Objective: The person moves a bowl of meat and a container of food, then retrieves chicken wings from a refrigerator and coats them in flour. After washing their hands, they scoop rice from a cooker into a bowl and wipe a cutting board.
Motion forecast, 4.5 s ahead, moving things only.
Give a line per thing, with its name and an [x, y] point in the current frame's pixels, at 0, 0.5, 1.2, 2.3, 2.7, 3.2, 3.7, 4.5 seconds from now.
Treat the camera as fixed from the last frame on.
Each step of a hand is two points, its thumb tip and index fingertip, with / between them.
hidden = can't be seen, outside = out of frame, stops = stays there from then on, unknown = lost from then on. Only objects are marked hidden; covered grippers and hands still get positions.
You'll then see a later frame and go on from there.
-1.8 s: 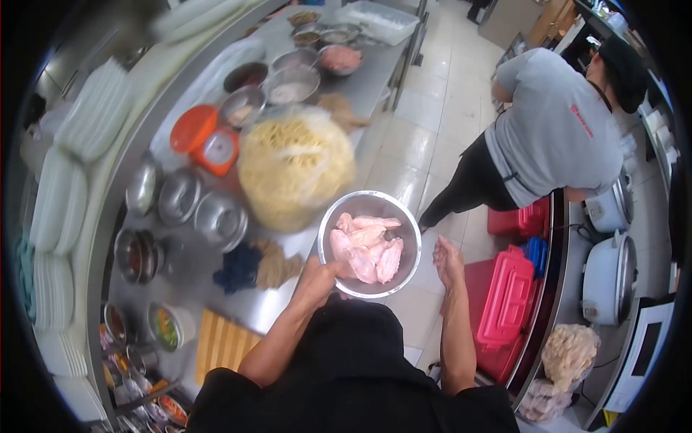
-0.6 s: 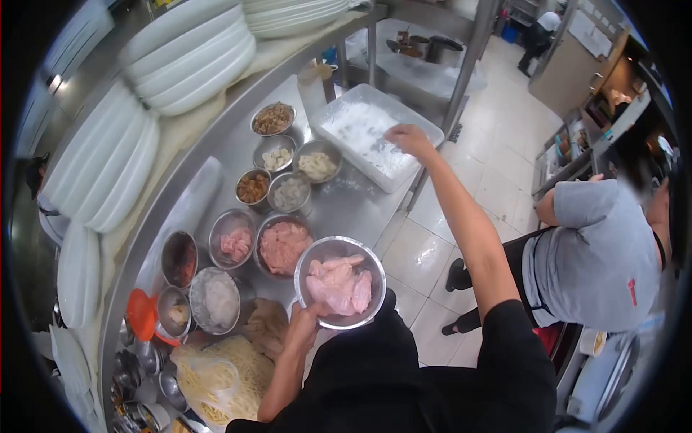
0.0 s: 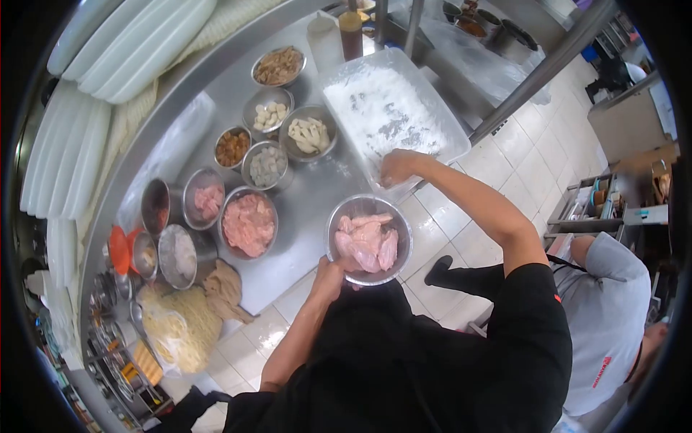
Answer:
steel bowl of chicken wings: [369, 240] [364, 225] [340, 225] [335, 238] [333, 237] [336, 235] [349, 223] [346, 231]
left hand: [350, 260]/[357, 261] [351, 250]/[357, 246] [330, 255]/[333, 246] [323, 264]/[331, 263] [326, 263]/[332, 254] [326, 257]/[335, 256] [335, 250]/[343, 244] [332, 257]/[338, 246]
right hand: [381, 185]/[385, 175] [393, 167]/[392, 154] [346, 248]/[318, 212] [333, 252]/[302, 226] [341, 257]/[311, 221] [338, 258]/[318, 236] [399, 167]/[399, 158] [346, 254]/[317, 224]

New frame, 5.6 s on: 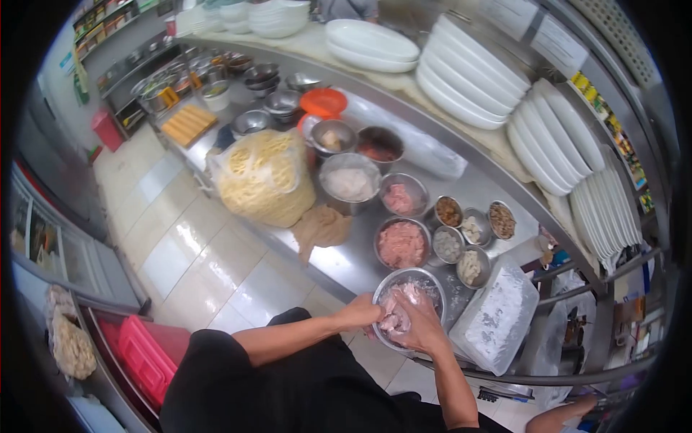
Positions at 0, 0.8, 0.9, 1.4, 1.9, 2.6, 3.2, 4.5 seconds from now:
steel bowl of chicken wings: [409, 309] [177, 190] [178, 181] [207, 107] [216, 64] [213, 63] [213, 63] hidden
white container of chopped vegetables: [215, 94] [215, 94] [215, 94] [215, 94] [215, 94] [216, 89] [200, 74] hidden
empty steel bowl: hidden hidden hidden [139, 87] [139, 87] [139, 87] [139, 87] [119, 104]
left hand: [382, 313]/[386, 311] [165, 213]/[172, 205] [166, 201]/[173, 195] [196, 122]/[202, 125] [208, 67]/[211, 69] [212, 88]/[213, 91] [191, 84]/[190, 91] [114, 109]/[116, 111]
right hand: [398, 329]/[398, 289] [175, 206]/[163, 186] [178, 189]/[167, 173] [204, 107]/[203, 99] [213, 64]/[215, 62] [207, 108]/[209, 108] [194, 95]/[197, 94] [148, 53]/[148, 53]

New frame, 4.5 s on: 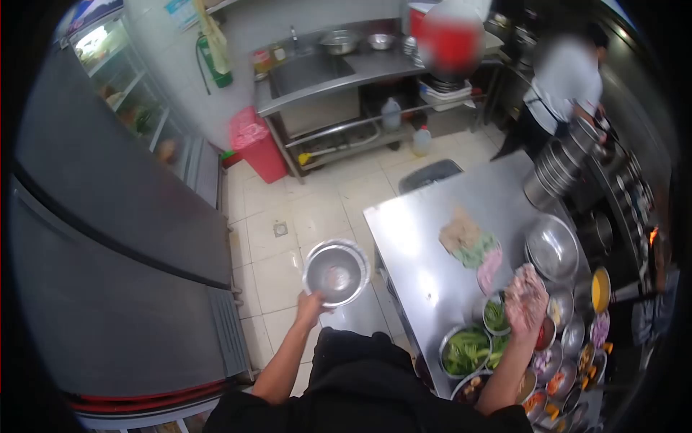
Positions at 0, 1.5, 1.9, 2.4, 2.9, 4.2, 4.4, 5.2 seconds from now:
empty steel bowl: [335, 273] [299, 107] [316, 106] stops
left hand: [321, 293]/[324, 286] [295, 103]/[296, 106] [303, 75]/[300, 80] [292, 59]/[297, 61] [303, 67]/[307, 70] [299, 56]/[304, 57] [297, 57]/[303, 57] [288, 60]/[291, 62]
right hand: [530, 270]/[529, 266] [324, 70]/[322, 69] [310, 74]/[311, 75] [302, 58]/[301, 60] [297, 66]/[302, 69] [301, 59]/[302, 62] stops

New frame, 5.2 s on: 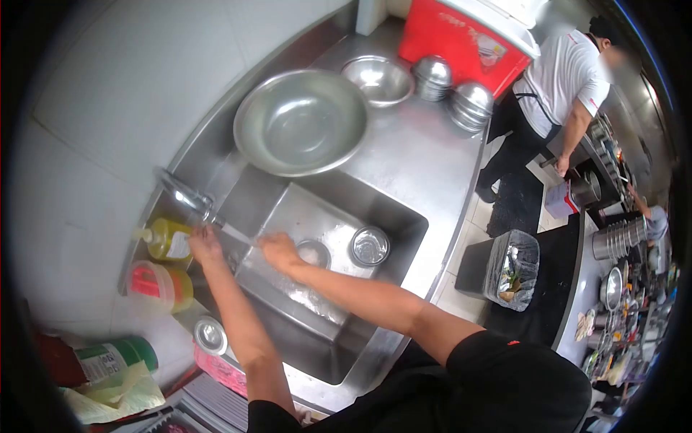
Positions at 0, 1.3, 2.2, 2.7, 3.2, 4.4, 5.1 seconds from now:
stack of steel bowls: [471, 104] [471, 104] [469, 103] [470, 96] [535, 172] [587, 383] [580, 406]
left hand: [191, 226]/[196, 220] [438, 152]/[426, 155] [465, 98]/[452, 107] [459, 93]/[457, 91] [518, 171]/[525, 171] [595, 375]/[591, 375] [582, 407]/[582, 403]
right hand: [259, 242]/[261, 245] [516, 265]/[514, 264] [485, 379]/[484, 377] [480, 386]/[478, 385] [507, 379]/[504, 378] outside [546, 420]/[544, 421]

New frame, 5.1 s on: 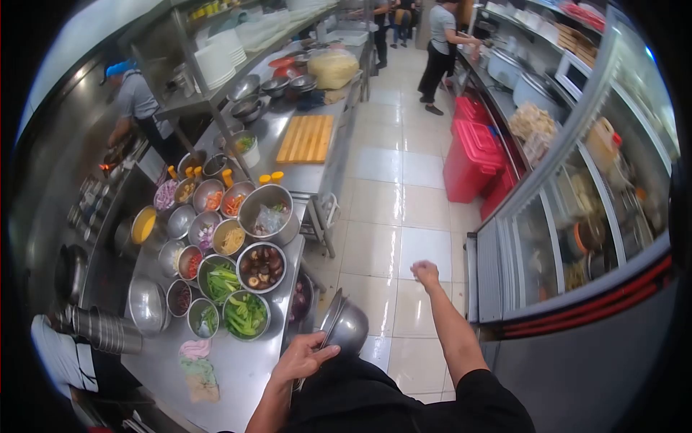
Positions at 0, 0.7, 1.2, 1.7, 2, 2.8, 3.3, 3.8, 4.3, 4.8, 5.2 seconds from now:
stack of steel bowls: [342, 328] [356, 125] [282, 68] [276, 82] [263, 90] hidden hidden hidden hidden hidden hidden
small steel bowl: hidden hidden hidden hidden hidden [387, 74] [441, 68] [463, 69] [469, 68] [491, 81] [498, 91]
steel rice cooker lid: [544, 93] [544, 93] [544, 93] [544, 93] [544, 93] [544, 93] [538, 96] [547, 111] [551, 98] [537, 86] [525, 78]
left hand: [337, 344]/[326, 348] [358, 126]/[355, 128] [291, 73]/[287, 73] [287, 78]/[278, 84] [258, 85]/[259, 81] [383, 69]/[375, 73] [440, 67]/[432, 61] [462, 66]/[455, 62] [470, 65]/[463, 62] [487, 80]/[485, 75] [495, 89]/[494, 85]
right hand: [413, 269]/[415, 270] [438, 290]/[434, 295] [415, 123]/[416, 125] [440, 176]/[441, 177] [440, 191]/[439, 196] [432, 87]/[434, 89] [536, 87]/[541, 89] [556, 97]/[564, 103] [556, 83]/[565, 91] [544, 74]/[553, 81] [531, 69]/[536, 74]

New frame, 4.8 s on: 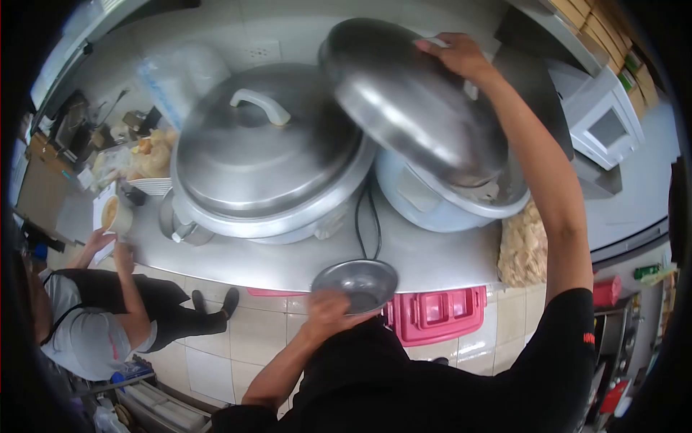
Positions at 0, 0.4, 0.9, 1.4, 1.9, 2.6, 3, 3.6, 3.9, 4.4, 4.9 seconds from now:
small steel bowl: [356, 286] [388, 261] [364, 254] [377, 248] [377, 248] [377, 248] [360, 264] [418, 128] [442, 111] [444, 123] [440, 101]
steel rice cooker lid: [413, 101] [316, 107] [308, 115] [315, 106] stops
clear plastic bag: [461, 166] [461, 166] [461, 166] [454, 166] [468, 100] [468, 146] [469, 145] [498, 127] [495, 125] [495, 116] [471, 168]
left hand: [371, 307]/[341, 311] [405, 283]/[385, 282] [378, 284]/[363, 282] [425, 232]/[413, 219] [484, 99]/[476, 102] [429, 212]/[420, 208] [344, 266]/[338, 268] [414, 140]/[401, 126] [440, 117]/[420, 102] [438, 128]/[432, 130] [438, 113]/[435, 109]
right hand: [416, 42]/[436, 38] [295, 54]/[311, 50] [291, 60]/[302, 56] [480, 171]/[483, 171] [468, 81]/[451, 87] [452, 134]/[457, 129] [454, 134]/[453, 127] [492, 104]/[481, 91] [486, 91]/[475, 83] [484, 102]/[481, 85] [460, 162]/[455, 151]

